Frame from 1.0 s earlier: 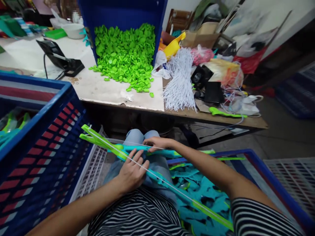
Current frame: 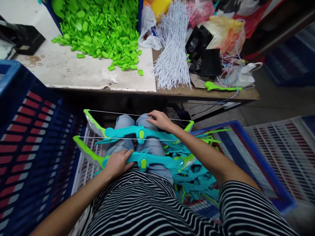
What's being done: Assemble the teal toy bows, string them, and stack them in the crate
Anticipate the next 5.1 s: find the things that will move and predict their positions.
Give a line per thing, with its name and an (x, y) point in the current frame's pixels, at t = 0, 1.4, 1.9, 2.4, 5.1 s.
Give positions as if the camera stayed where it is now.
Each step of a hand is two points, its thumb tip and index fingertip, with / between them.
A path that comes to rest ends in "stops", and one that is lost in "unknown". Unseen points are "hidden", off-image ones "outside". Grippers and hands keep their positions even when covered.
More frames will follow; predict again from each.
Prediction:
teal toy bow: (141, 134) hidden outside outside hidden
teal toy bow: (143, 162) hidden outside outside hidden
left hand: (132, 162)/(133, 151) outside outside outside unknown

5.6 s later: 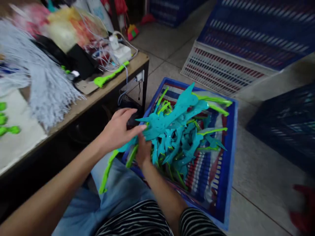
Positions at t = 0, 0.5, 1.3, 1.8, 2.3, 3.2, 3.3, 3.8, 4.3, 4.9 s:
teal toy bow: (160, 123) (61, 201) (70, 181) (71, 180) (67, 178) (67, 184) (67, 182) (66, 180) (68, 177) (66, 184)
teal toy bow: (165, 130) (71, 201) (86, 217) (79, 221) (71, 226) stops
small green plastic cap: (14, 130) (14, 130) (14, 130) (14, 131) (26, 136) (63, 181) (64, 179) (63, 181) (63, 174) hidden
small green plastic cap: hidden hidden hidden hidden hidden hidden hidden hidden outside (25, 138)
left hand: (145, 128)/(137, 112) (63, 227)/(67, 208) (60, 198)/(64, 196) (78, 218)/(73, 202) (65, 197)/(61, 185) (58, 174)/(68, 172) (60, 175)/(67, 172) (62, 176)/(65, 170) (70, 187)/(69, 172) (60, 185)/(66, 183)

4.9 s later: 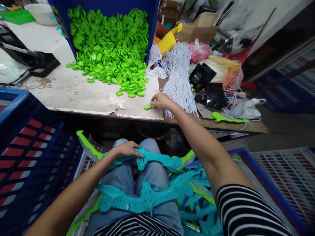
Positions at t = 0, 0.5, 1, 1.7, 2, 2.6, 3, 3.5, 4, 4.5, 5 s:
teal toy bow: (147, 198) (147, 198) (147, 198) (147, 198) (147, 198) (147, 198) (147, 198) (147, 198) (147, 198) (147, 197) (145, 189)
small green plastic cap: (148, 107) (142, 155) (143, 160) (143, 159) (142, 161) (141, 161) (140, 161) (139, 161) hidden hidden hidden
small green plastic cap: hidden hidden hidden hidden hidden hidden hidden hidden hidden (140, 93) (146, 109)
left hand: (142, 156)/(139, 155) (144, 152)/(137, 156) (145, 151)/(137, 156) (144, 154)/(138, 156) (144, 158)/(140, 154) (144, 159)/(139, 155) (144, 160)/(137, 155) (144, 161)/(138, 156) (142, 158)/(139, 151) (140, 186)/(141, 173) (141, 188)/(139, 174)
right hand: (150, 106)/(150, 105) (142, 157)/(140, 152) (145, 166)/(141, 162) (142, 162)/(141, 159) (139, 162)/(142, 149) (138, 163)/(140, 147) (137, 163)/(140, 149) (140, 164)/(139, 147) (147, 144)/(144, 139) (139, 95)/(139, 92) (142, 108)/(146, 104)

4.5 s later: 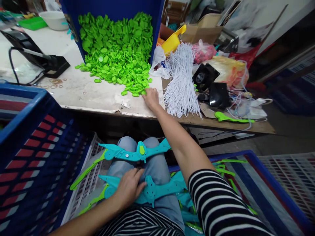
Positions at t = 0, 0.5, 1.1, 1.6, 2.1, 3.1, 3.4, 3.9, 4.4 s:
teal toy bow: (150, 190) (148, 182) (146, 185) (145, 185) (146, 184) (145, 181) (144, 181) (142, 184) (142, 181)
small green plastic cap: (144, 93) (150, 108) (146, 182) (145, 185) (146, 180) hidden hidden hidden hidden
small green plastic cap: hidden hidden hidden hidden hidden (151, 106) (147, 127) (143, 185) (142, 186)
left hand: (143, 181)/(144, 169) (144, 182)/(142, 170) (151, 178)/(144, 178) (149, 181)/(144, 178) (146, 184)/(146, 171) (147, 180)/(140, 177) (147, 174)/(140, 177) (147, 175)/(140, 179) (144, 182)/(139, 178)
right hand: (143, 95)/(143, 92) (146, 107)/(149, 104) (146, 191)/(144, 183) (143, 188)/(145, 168) unknown

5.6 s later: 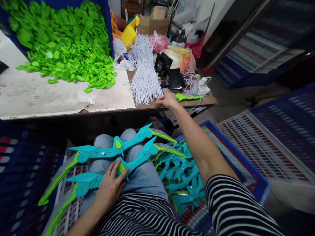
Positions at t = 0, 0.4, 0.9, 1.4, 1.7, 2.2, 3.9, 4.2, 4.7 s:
teal toy bow: (122, 169) (119, 172) (119, 172) (121, 172) (120, 171) (119, 172) (120, 177) stops
white bowstring: hidden (165, 122) (164, 124) (161, 127) (158, 130) (160, 128) (151, 185) stops
white bowstring: hidden hidden hidden hidden hidden hidden (145, 86) (157, 116) (160, 122)
left hand: (121, 178)/(129, 168) (159, 180)/(161, 179) (171, 168)/(172, 170) (182, 161)/(181, 163) (183, 164)/(183, 164) (183, 164)/(184, 165) (121, 170)/(123, 165) (134, 162)/(133, 151) (159, 156)/(158, 156)

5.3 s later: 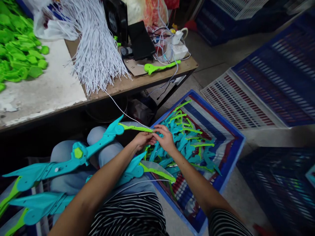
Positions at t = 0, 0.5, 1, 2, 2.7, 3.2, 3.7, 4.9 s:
teal toy bow: (79, 155) (78, 155) (83, 152) (84, 150) (79, 156) (72, 164) (62, 172) (86, 157)
white bowstring: (125, 114) (94, 151) (65, 186) (20, 201) outside (1, 215) outside (30, 196)
left hand: (154, 135)/(156, 138) (15, 169)/(21, 174) (26, 213)/(44, 195) outside outside outside outside outside
right hand: (153, 132)/(151, 132) (151, 134)/(151, 123) (76, 163)/(67, 156) (66, 162)/(66, 157) outside outside outside outside

